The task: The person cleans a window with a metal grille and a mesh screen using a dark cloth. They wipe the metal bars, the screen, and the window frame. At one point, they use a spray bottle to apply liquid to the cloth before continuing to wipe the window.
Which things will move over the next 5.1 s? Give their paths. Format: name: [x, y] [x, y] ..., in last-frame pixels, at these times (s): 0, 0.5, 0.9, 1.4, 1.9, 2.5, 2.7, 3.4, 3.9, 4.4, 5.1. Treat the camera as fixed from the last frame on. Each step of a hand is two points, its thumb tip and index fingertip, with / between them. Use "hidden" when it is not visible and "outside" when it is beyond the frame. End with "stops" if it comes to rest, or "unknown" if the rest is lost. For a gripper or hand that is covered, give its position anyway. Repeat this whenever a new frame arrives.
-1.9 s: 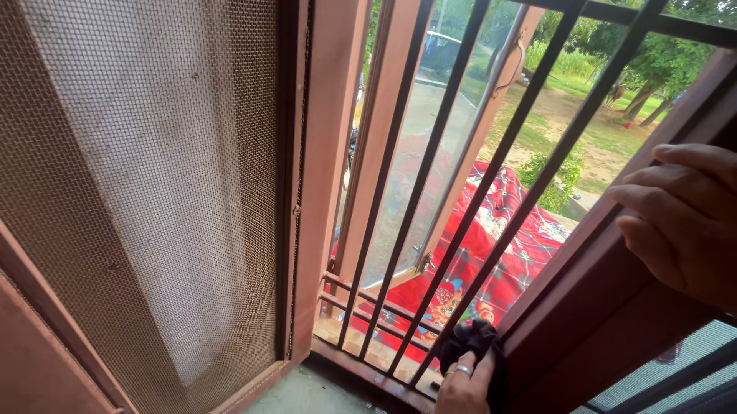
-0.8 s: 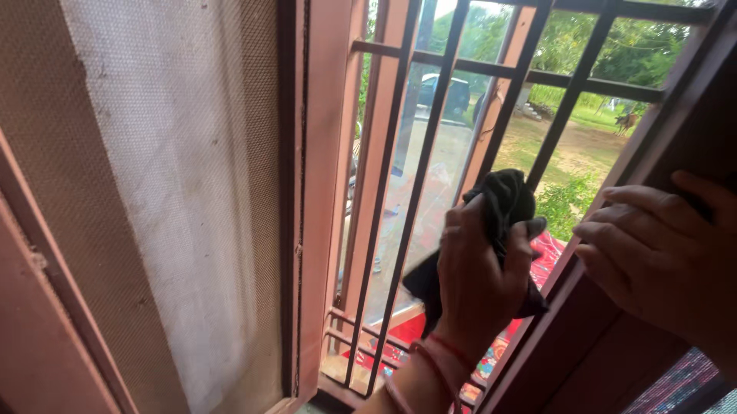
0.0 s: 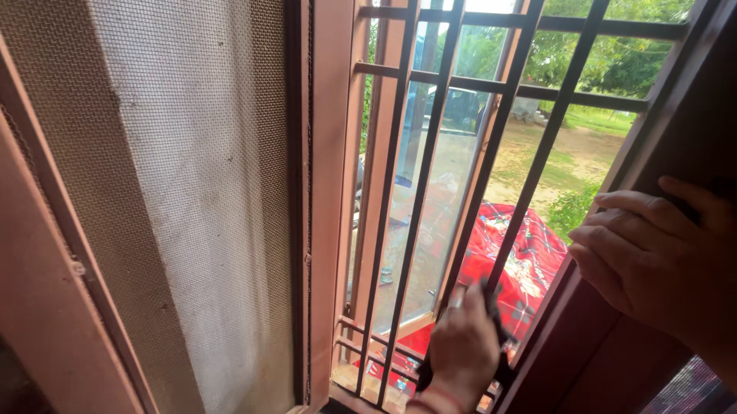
dark cloth: [474, 322] [459, 352] [453, 367] [485, 200] [458, 278] [473, 66] [559, 35] outside outside outside outside
left hand: [488, 310]/[476, 280] [466, 352]/[453, 321] [450, 369]/[442, 342] [501, 181]/[476, 158] [467, 272]/[438, 243] outside [630, 19]/outside outside outside outside outside
right hand: [574, 246]/[584, 240] [567, 238]/[580, 234] [570, 239]/[583, 232] [572, 239]/[585, 234] [574, 253]/[584, 241] [585, 236]/[594, 201] [592, 227]/[606, 183] [716, 18]/outside outside outside outside

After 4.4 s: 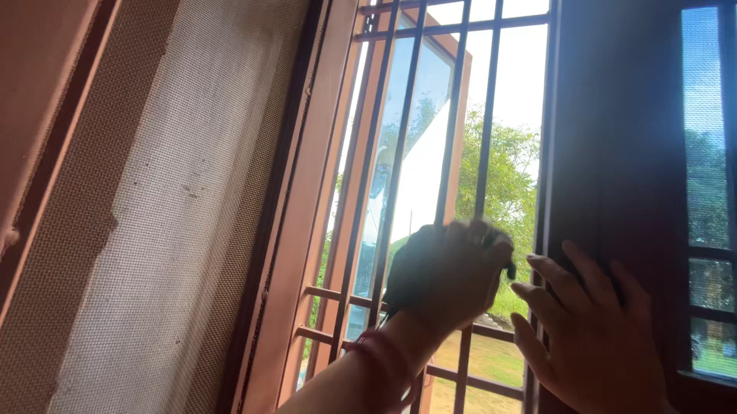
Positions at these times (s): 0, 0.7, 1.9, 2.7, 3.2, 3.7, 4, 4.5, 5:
dark cloth: [426, 265] [417, 312] [422, 377] [362, 270] [367, 344] [363, 331] [374, 367] [355, 381] [326, 345]
left hand: [499, 258]/[502, 249] [460, 297]/[463, 285] [427, 381]/[429, 361] [290, 315]/[315, 312] [281, 338]/[300, 331] [275, 327]/[296, 314] [258, 318]/[291, 316] [238, 298]/[281, 304] [222, 298]/[267, 310]
right hand: [517, 322]/[527, 286] [526, 330]/[530, 304] [493, 369]/[500, 344] [359, 265]/[360, 239] [351, 381]/[338, 342] [336, 265]/[338, 258] [329, 367]/[323, 349] [338, 323]/[334, 310] [313, 287]/[308, 271]

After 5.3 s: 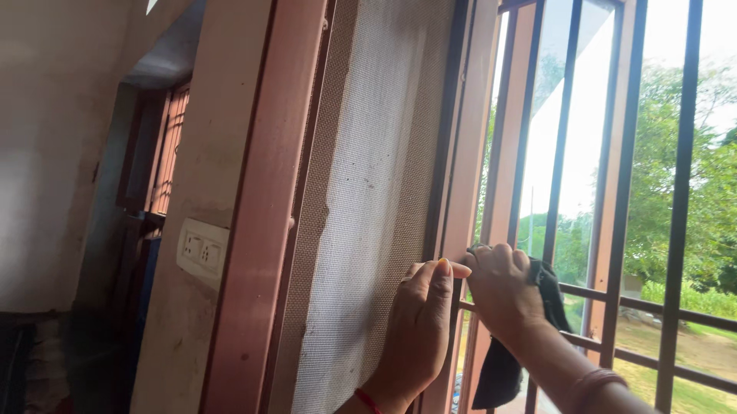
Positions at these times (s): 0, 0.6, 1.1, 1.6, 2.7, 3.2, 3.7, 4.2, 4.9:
dark cloth: [518, 322] [497, 311] [491, 332] [481, 345] [434, 367] [454, 291] outside [446, 331] [451, 269]
left hand: [438, 262]/[462, 278] [434, 263]/[460, 285] [431, 275]/[460, 294] [434, 304]/[436, 305] [420, 393]/[431, 290] [415, 403]/[431, 299] [404, 360]/[436, 297] [407, 354]/[429, 295] [422, 316]/[437, 257]
right hand: [480, 282]/[473, 266] [483, 247]/[481, 236] [468, 351]/[460, 354] [479, 318]/[474, 289] [427, 370]/[444, 357] [444, 291]/[464, 270] outside [446, 305]/[453, 300] [469, 198]/[471, 197]

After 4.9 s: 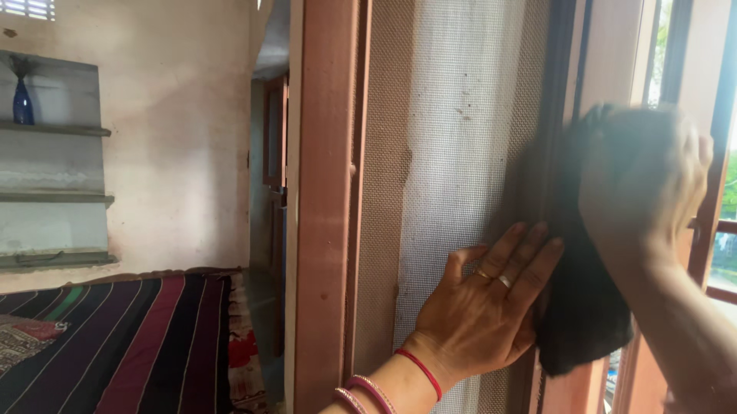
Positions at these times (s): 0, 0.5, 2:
dark cloth: [582, 253] [616, 245] outside
left hand: [529, 313]/[551, 239] [574, 132]/[594, 56] [557, 348]/[566, 291]
right hand: [614, 152]/[618, 151] [608, 206]/[625, 182] [593, 390]/[602, 378]

